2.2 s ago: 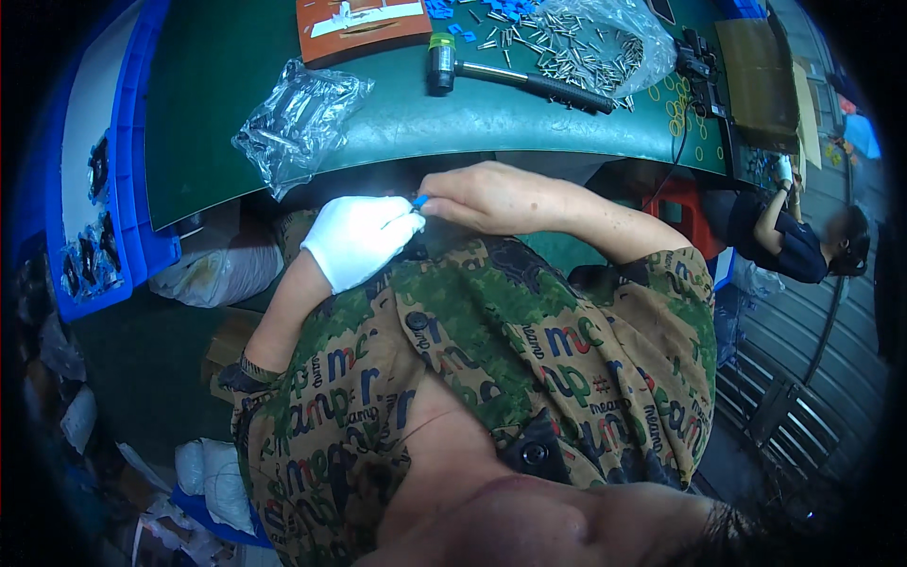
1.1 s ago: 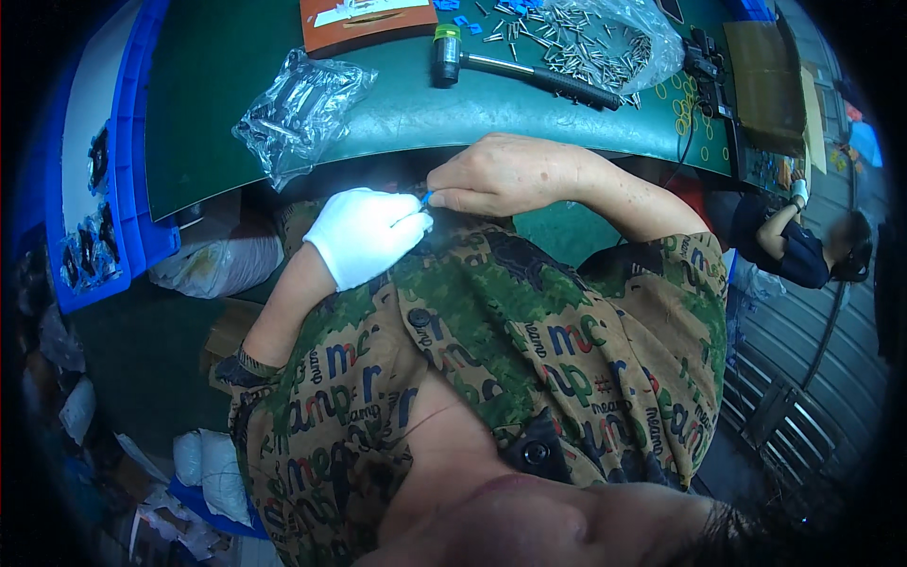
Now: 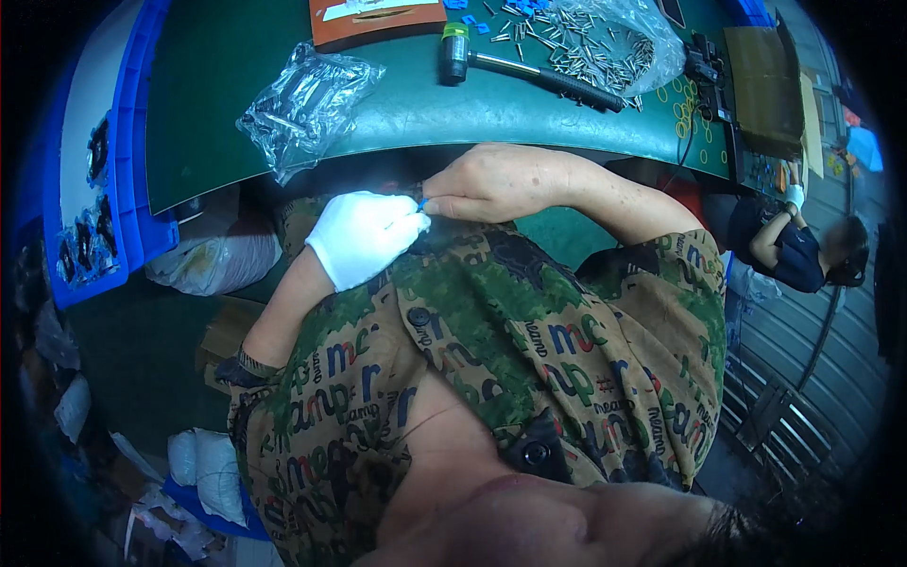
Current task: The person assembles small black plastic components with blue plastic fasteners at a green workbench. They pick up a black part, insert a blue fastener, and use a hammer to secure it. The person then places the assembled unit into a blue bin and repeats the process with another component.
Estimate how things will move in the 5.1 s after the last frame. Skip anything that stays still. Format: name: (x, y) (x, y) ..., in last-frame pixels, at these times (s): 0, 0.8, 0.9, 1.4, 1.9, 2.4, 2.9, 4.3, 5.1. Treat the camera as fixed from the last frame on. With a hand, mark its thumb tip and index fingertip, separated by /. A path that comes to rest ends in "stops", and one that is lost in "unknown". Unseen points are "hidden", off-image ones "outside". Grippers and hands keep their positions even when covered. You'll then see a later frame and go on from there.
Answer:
small blue plastic fastener: (422, 206) (423, 200) (424, 201) (423, 209) (427, 195) (431, 182) (423, 206) (429, 219) (433, 197)
left hand: (418, 229)/(413, 225) (420, 225)/(415, 223) (421, 225)/(417, 222) (419, 231)/(411, 231) (415, 229)/(413, 232) (417, 225)/(414, 226) (420, 233)/(412, 231) (426, 238)/(422, 241) (421, 223)/(424, 228)
right hand: (431, 210)/(450, 207) (436, 205)/(445, 200) (435, 205)/(449, 202) (432, 213)/(450, 210) (427, 209)/(440, 212) (443, 187)/(459, 187) (434, 210)/(451, 206) (431, 219)/(466, 230) (441, 201)/(450, 208)

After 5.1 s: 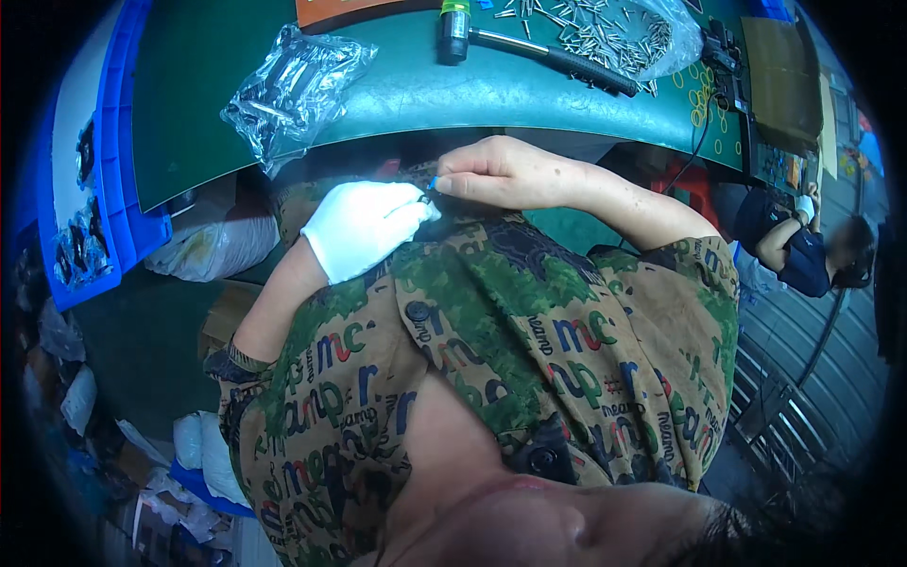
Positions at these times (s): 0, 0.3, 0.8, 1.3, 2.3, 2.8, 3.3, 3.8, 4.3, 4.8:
black plastic bracket: hidden hidden hidden hidden hidden hidden hidden hidden (378, 218) (376, 195)
small blue plastic fastener: (434, 183) (427, 186) (422, 186) (424, 184) (422, 195) (423, 194) (418, 204) (419, 221) hidden hidden
left hand: (421, 211)/(424, 214) (415, 213)/(415, 211) (417, 212)/(415, 212) (418, 219)/(416, 215) (413, 214)/(411, 212) (416, 216)/(413, 213) (417, 220)/(413, 224) (418, 241)/(426, 233) (356, 173)/(374, 163) (379, 198)/(399, 156)
right hand: (442, 188)/(452, 194) (440, 191)/(447, 194) (433, 192)/(450, 191) (435, 190)/(448, 190) (434, 202)/(446, 202) (435, 204)/(451, 203) (425, 210)/(444, 210) (422, 228)/(466, 229) (447, 186)/(464, 183) (522, 2)/outside

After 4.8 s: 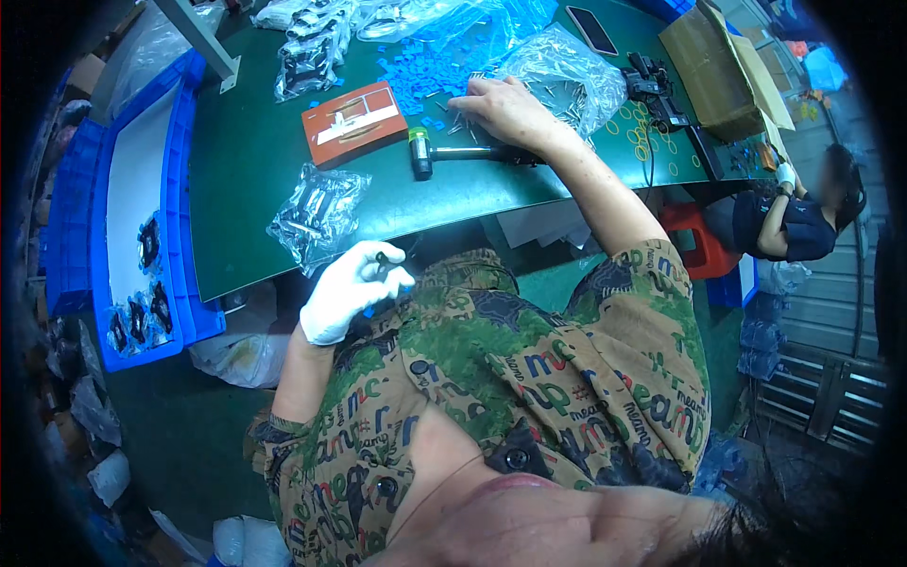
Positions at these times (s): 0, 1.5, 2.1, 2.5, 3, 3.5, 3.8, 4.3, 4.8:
black plastic bracket: (385, 285) (402, 269) (403, 269) (405, 273) (414, 291) (413, 290) (412, 305) stops
small metal screw pin: hidden hidden (404, 227) (404, 241) (404, 255) hidden hidden hidden (405, 270)
left hand: (388, 286)/(399, 255) (395, 242)/(410, 241) (402, 239)/(405, 244) (400, 246)/(395, 246) (406, 270)/(417, 269) (401, 273)/(407, 271) (401, 290)/(410, 293) (402, 285)/(411, 292) (407, 284)/(413, 295)
right hand: (467, 114)/(457, 105) (476, 137)/(469, 131) (421, 233)/(414, 223) (403, 243)/(396, 230) (419, 253)/(397, 244) (419, 255)/(398, 245) (414, 274)/(395, 265) (407, 270)/(395, 261) (432, 184)/(423, 169)

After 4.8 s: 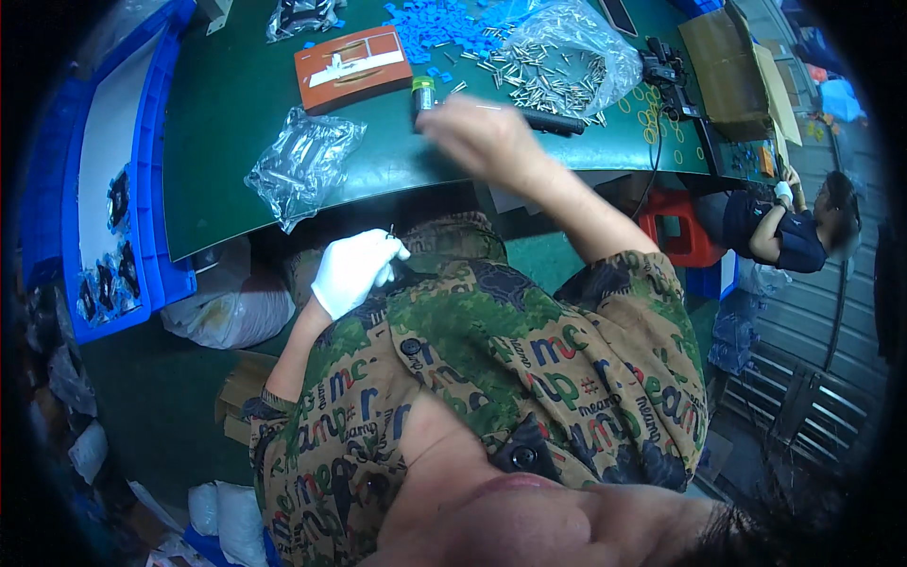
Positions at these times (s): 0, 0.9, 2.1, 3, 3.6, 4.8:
black plastic bracket: (395, 272) (399, 269) (406, 271) (410, 277) (353, 232) (368, 183)
small blue plastic fastener: hidden hidden (401, 228) (394, 216) (390, 208) hidden
left hand: (394, 246)/(398, 258) (397, 242)/(403, 257) (404, 250)/(408, 258) (406, 255)/(412, 266) (337, 247)/(353, 209) (374, 178)/(370, 161)
right hand: (433, 141)/(424, 123) (432, 112)/(418, 114) (406, 231)/(389, 226) (401, 243)/(385, 235) (460, 89)/(445, 74) (391, 172)/(385, 164)

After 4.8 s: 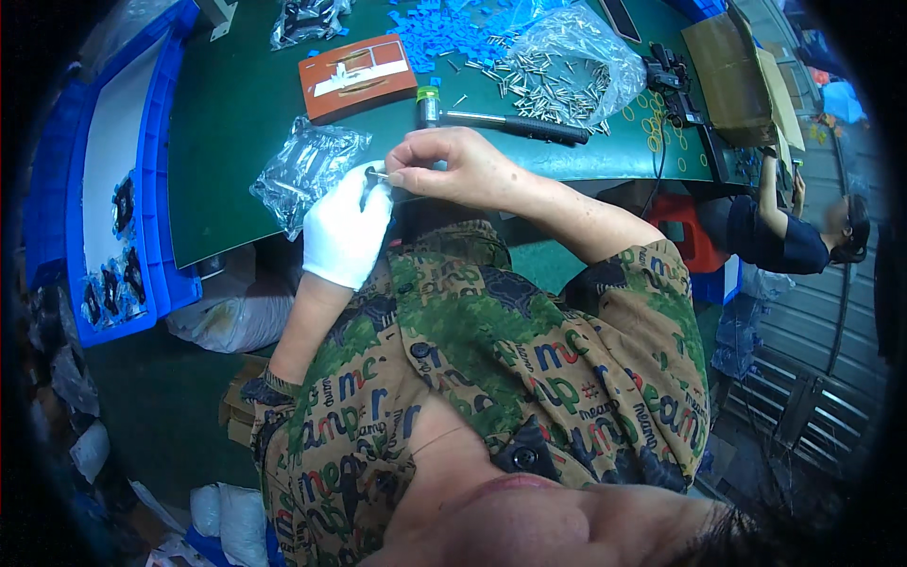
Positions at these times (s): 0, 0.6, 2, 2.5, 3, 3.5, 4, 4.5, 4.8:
black plastic bracket: (374, 191) (405, 238) (415, 279) stops
small blue plastic fastener: hidden (434, 239) (438, 288) stops
small metal screw pin: (381, 176) hidden hidden (405, 245) (407, 240) (416, 245) (412, 243) hidden hidden
left hand: (380, 187)/(377, 170) (387, 222)/(400, 222) (399, 262)/(403, 271) (407, 258)/(407, 273) stops
right hand: (397, 182)/(392, 173) (400, 205)/(376, 193) (406, 247)/(399, 236) (441, 161)/(432, 145) (441, 78)/(430, 69) (421, 188)/(407, 186) (427, 234)/(410, 228) (418, 243)/(408, 243) (414, 243)/(403, 244)

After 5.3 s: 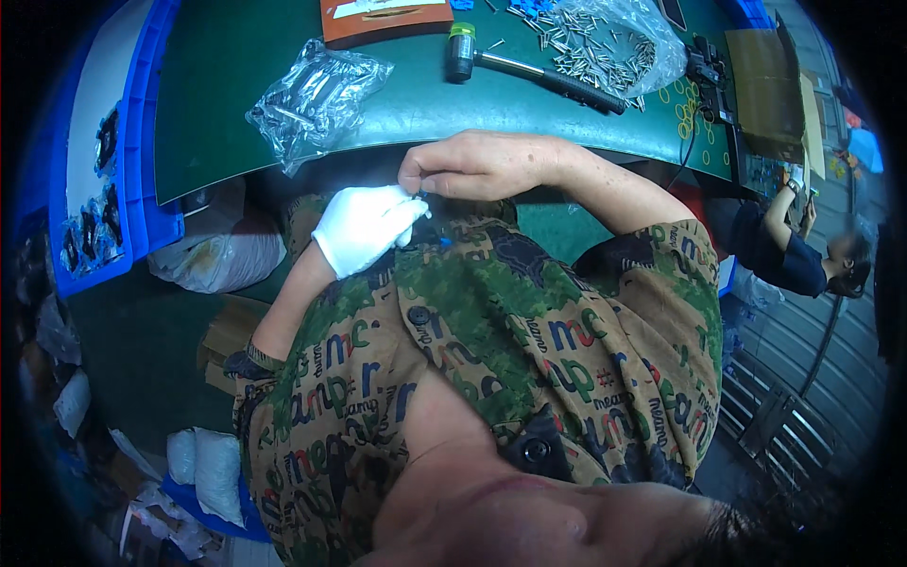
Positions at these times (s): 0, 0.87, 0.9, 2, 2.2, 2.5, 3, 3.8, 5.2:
black plastic bracket: (422, 231) (427, 234) (427, 234) (424, 234) (424, 234) (425, 236) (330, 15) outside outside
small blue plastic fastener: (445, 241) (449, 245) (449, 245) hidden hidden hidden (350, 44) hidden hidden
small blue plastic fastener: hidden hidden hidden hidden hidden (418, 206) outside hidden hidden
mallet with green and black head: (522, 69) (522, 69) (522, 69) (522, 69) (522, 69) (522, 69) (513, 64) outside outside
left hand: (415, 210)/(412, 219) (422, 214)/(418, 220) (422, 215)/(418, 220) (422, 218)/(418, 223) (419, 217)/(415, 223) (418, 217)/(425, 225) (309, 32)/(320, 8) outside outside
right hand: (428, 187)/(411, 189) (438, 192)/(422, 193) (437, 192)/(421, 195) (423, 203)/(412, 198) (422, 205)/(407, 196) (421, 216)/(402, 204) (519, 77)/(525, 55) outside (486, 22)/outside

